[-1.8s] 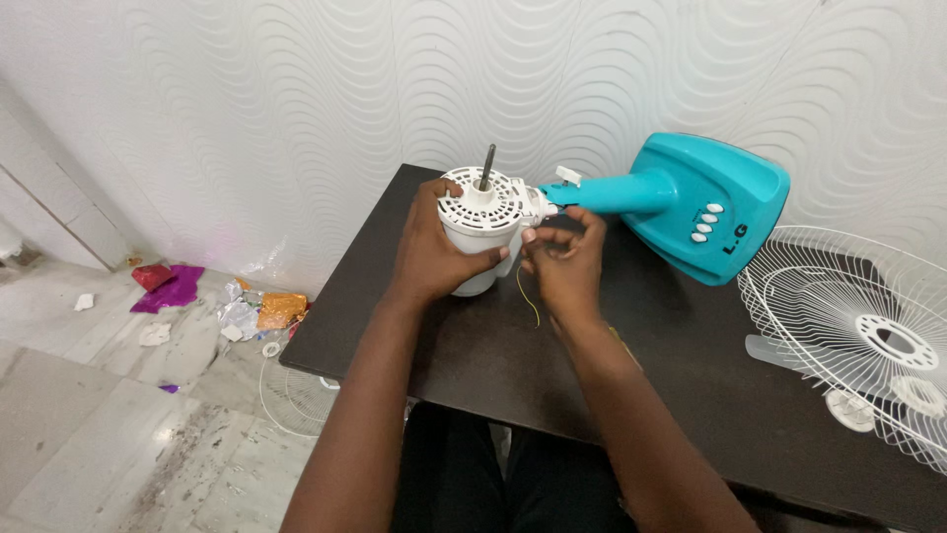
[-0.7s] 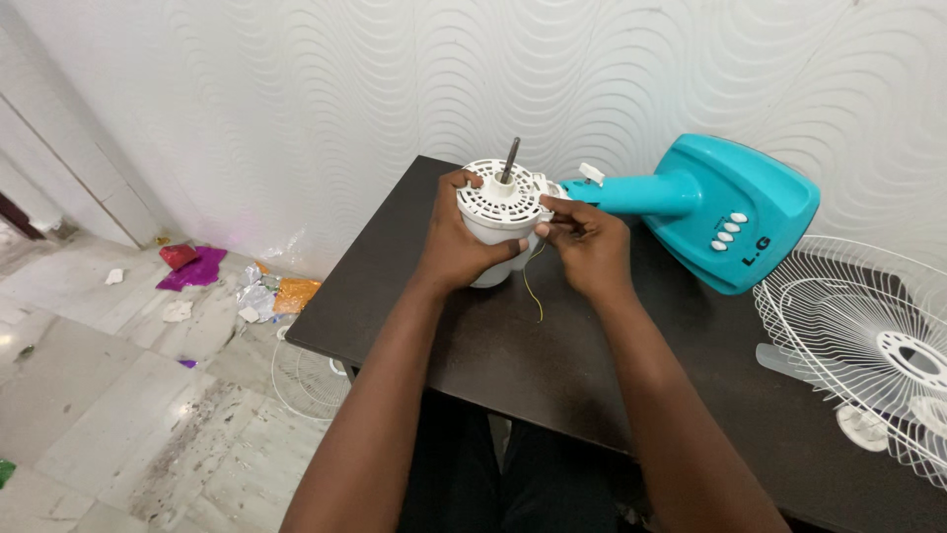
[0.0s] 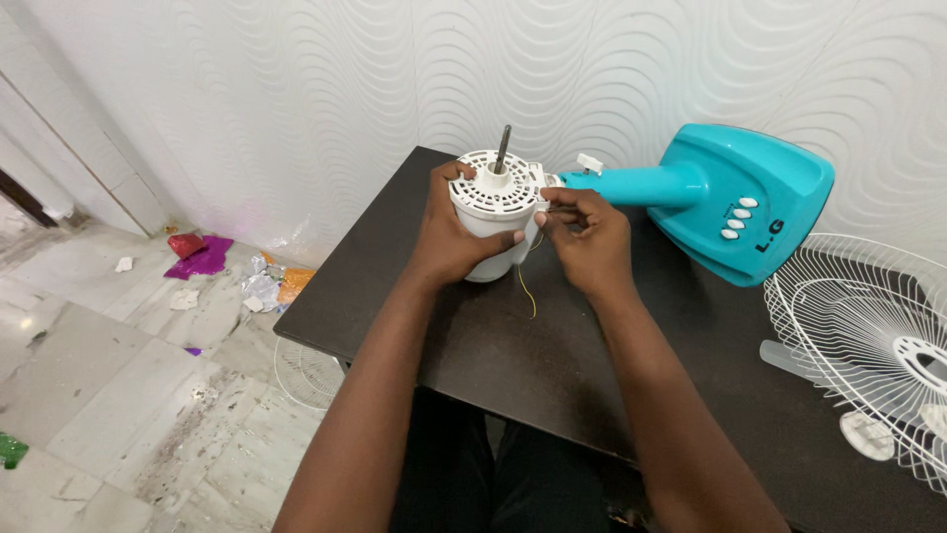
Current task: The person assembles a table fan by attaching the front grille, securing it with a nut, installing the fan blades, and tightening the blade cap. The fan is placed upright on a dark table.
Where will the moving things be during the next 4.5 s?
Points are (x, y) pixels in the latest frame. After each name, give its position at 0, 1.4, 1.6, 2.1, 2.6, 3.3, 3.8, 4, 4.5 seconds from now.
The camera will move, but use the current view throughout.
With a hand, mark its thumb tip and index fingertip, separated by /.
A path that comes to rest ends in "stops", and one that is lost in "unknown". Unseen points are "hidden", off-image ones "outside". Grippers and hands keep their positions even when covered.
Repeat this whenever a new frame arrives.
teal table fan body with white motor: (618, 187) (616, 185) (617, 186) (627, 185) (635, 185) stops
left hand: (521, 238)/(469, 171) (510, 217)/(464, 169) (480, 194)/(464, 171) (476, 193)/(462, 162) (478, 197)/(464, 165) (472, 144)/(475, 152) (522, 148)/(508, 158) (528, 143)/(496, 165) (529, 158)/(508, 172)
right hand: (538, 217)/(546, 193) (532, 215)/(540, 189) (526, 221)/(537, 192) (524, 221)/(539, 181) (542, 179)/(534, 157) (519, 221)/(561, 140) (521, 229)/(559, 150) (522, 223)/(551, 170) (525, 229)/(542, 180)

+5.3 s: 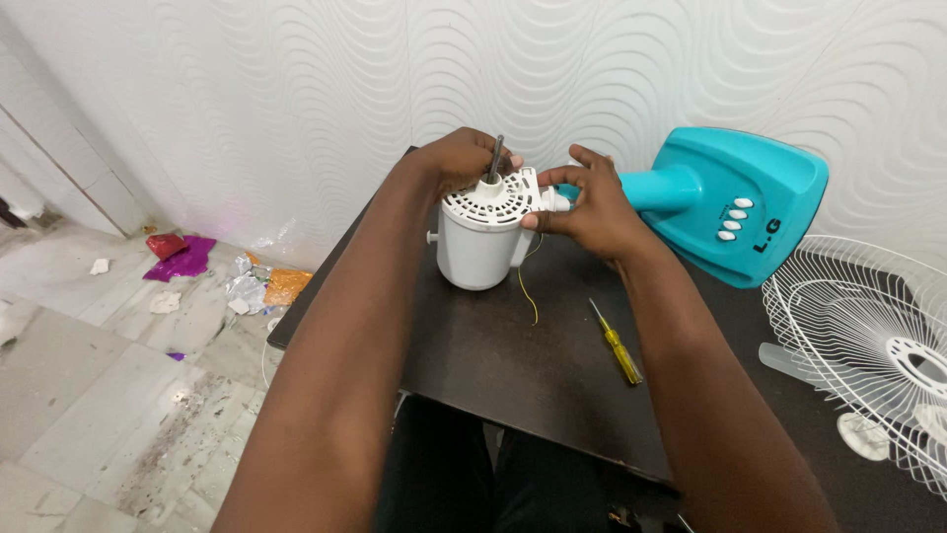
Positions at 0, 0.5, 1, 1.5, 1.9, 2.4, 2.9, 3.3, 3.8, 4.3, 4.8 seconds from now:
teal table fan body with white motor: (632, 190) (634, 190) (628, 191) (632, 190) (627, 185) (640, 187) (629, 185) (628, 185) (587, 191) (579, 189) (575, 208)
left hand: (523, 166)/(517, 176) (527, 160)/(509, 177) (526, 164)/(508, 181) (480, 150)/(494, 171) (454, 160)/(481, 157) (456, 160)/(484, 154) (458, 161)/(485, 154) (462, 164)/(482, 151) (457, 169)/(477, 154) (453, 170)/(472, 158) (444, 170)/(468, 157)
right hand: (523, 228)/(540, 183) (521, 217)/(539, 187) (520, 203)/(545, 173) (526, 208)/(539, 174) (526, 220)/(542, 175) (514, 256)/(534, 180) (514, 263)/(527, 174) (520, 264)/(538, 169) (569, 233)/(588, 168) (582, 211)/(580, 175) (582, 205)/(573, 187)

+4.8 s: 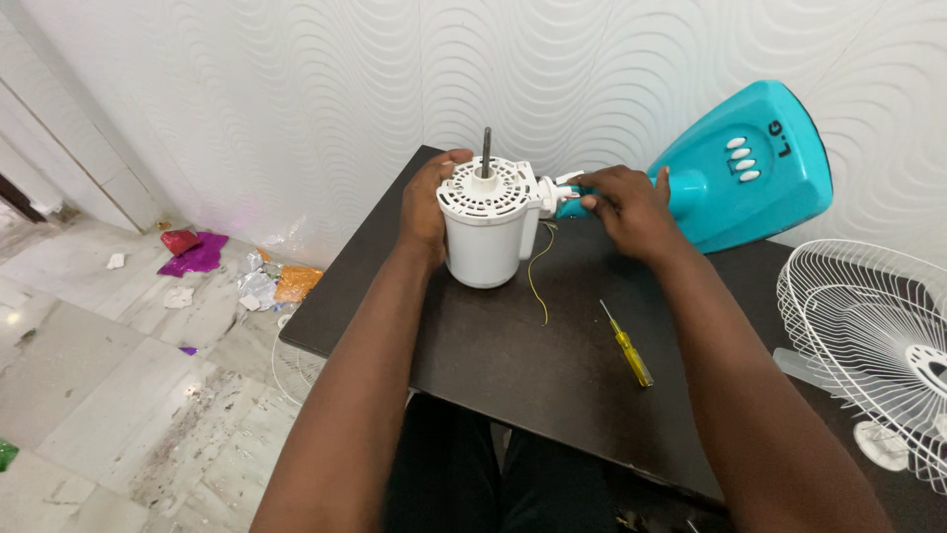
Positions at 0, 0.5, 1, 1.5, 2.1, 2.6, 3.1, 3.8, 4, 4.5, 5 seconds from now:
teal table fan body with white motor: (577, 203) (571, 210) (599, 203) stops
white wire fan grille: (934, 370) (934, 370) (934, 370) (934, 370) (934, 370) (934, 370) (934, 370) outside outside outside outside
left hand: (446, 164)/(469, 152) (448, 165)/(470, 152) (450, 163)/(469, 151) (450, 161)/(464, 153) (463, 140)/(458, 113) (651, 198)/(659, 160) (764, 318)/(796, 288) (755, 336)/(788, 304) (759, 340)/(794, 308) (764, 331)/(799, 295) (796, 191)/(792, 158)
right hand: (583, 199)/(575, 181) (578, 198)/(565, 192) (593, 247)/(610, 208) (604, 266)/(627, 229) (616, 267)/(632, 244) (649, 294)/(658, 276) (763, 345)/(778, 317) (826, 392)/(853, 403) (840, 391)/(870, 398) (870, 386)/(897, 398) (942, 373)/outside

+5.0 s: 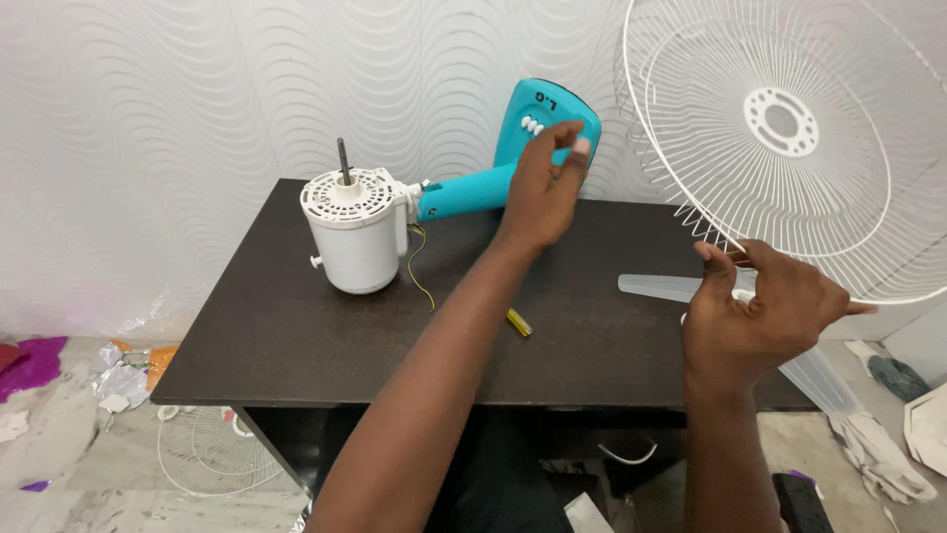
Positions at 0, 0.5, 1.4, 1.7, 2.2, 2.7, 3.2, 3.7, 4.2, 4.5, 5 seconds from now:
white wire fan grille: (780, 121) outside (328, 156) (331, 168) (333, 181) (333, 183) (336, 193) (338, 191) (346, 181) stops
left hand: (586, 145)/(580, 121) outside (136, 190)/(160, 192) (138, 204)/(163, 203) (146, 222)/(174, 217) (127, 211)/(162, 213) (117, 205)/(162, 204) (109, 198)/(164, 194) (118, 192)/(157, 196) (115, 189)/(161, 190) (114, 186)/(166, 191)
right hand: (710, 256)/(737, 254) (610, 210)/(650, 211) (456, 247)/(473, 216) (460, 254)/(472, 221) (458, 273)/(472, 240) (425, 293)/(441, 261) (395, 311)/(417, 279) (394, 313)/(420, 280) (444, 282)/(462, 233) (526, 153)/(540, 143) (501, 185)/(522, 160)

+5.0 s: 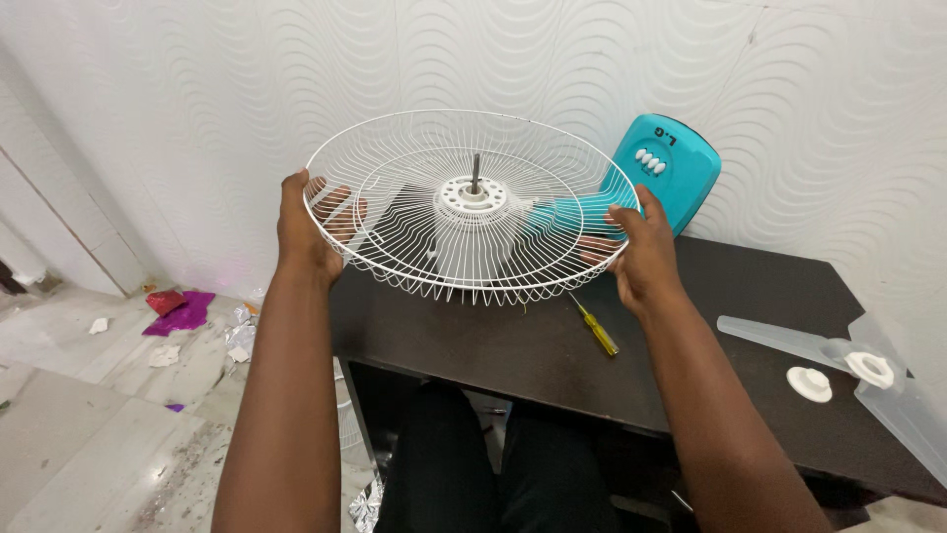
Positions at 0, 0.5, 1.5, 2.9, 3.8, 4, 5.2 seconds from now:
left hand: (297, 171)/(326, 180) (303, 166)/(328, 176) (314, 183)/(321, 176) (308, 180)/(323, 177) (311, 194)/(317, 191) (311, 199)/(317, 195) (527, 273)/(546, 281)
right hand: (615, 209)/(637, 188) (614, 220)/(635, 193) (617, 236)/(640, 205) (631, 199)/(636, 184) (629, 206)/(634, 190) (634, 206)/(637, 193) (686, 265)/(683, 260)

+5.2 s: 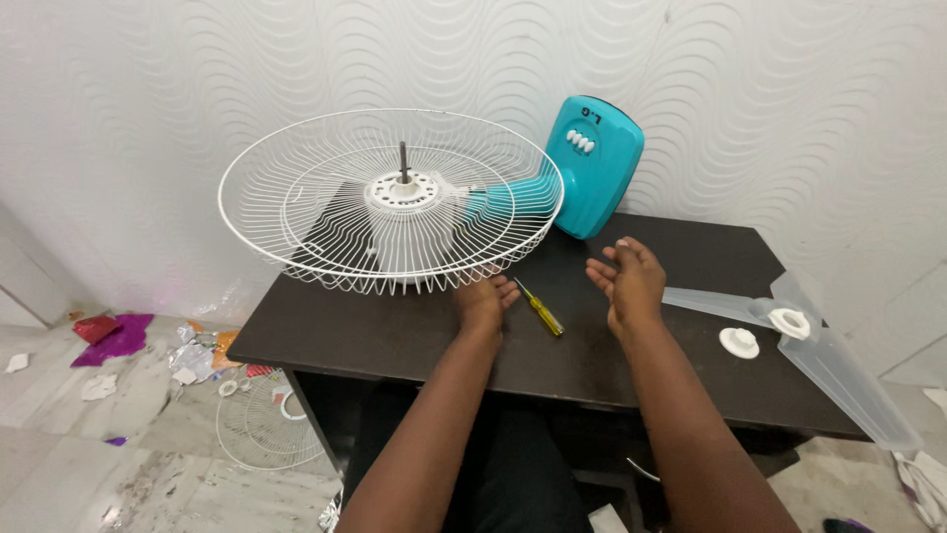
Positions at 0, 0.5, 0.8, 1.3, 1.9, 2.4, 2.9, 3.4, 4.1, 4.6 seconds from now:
white plastic lock nut: (790, 321) (790, 321) (764, 312) (734, 300) (657, 236) (589, 177) (500, 161) (436, 157) (369, 142) (383, 178)
translucent three-blade fan propeller: (784, 318) (784, 318) (784, 318) (777, 315) (743, 300) stops
left hand: (475, 264)/(495, 270) (579, 267)/(592, 276) (594, 269)/(605, 278) (594, 271)/(602, 277) (641, 258)/(632, 232) (607, 181)/(582, 149) (524, 165)/(503, 140) (454, 163)/(439, 152) (405, 199)/(399, 174) (395, 193)/(393, 173)
right hand: (624, 242)/(622, 239) (704, 280)/(720, 267) (734, 315)/(769, 309) (715, 306)/(738, 295) (641, 242)/(656, 232) (598, 192)/(602, 175) (518, 184)/(531, 150) (468, 174)/(476, 161) (412, 160)/(415, 145) (418, 193)/(419, 164)

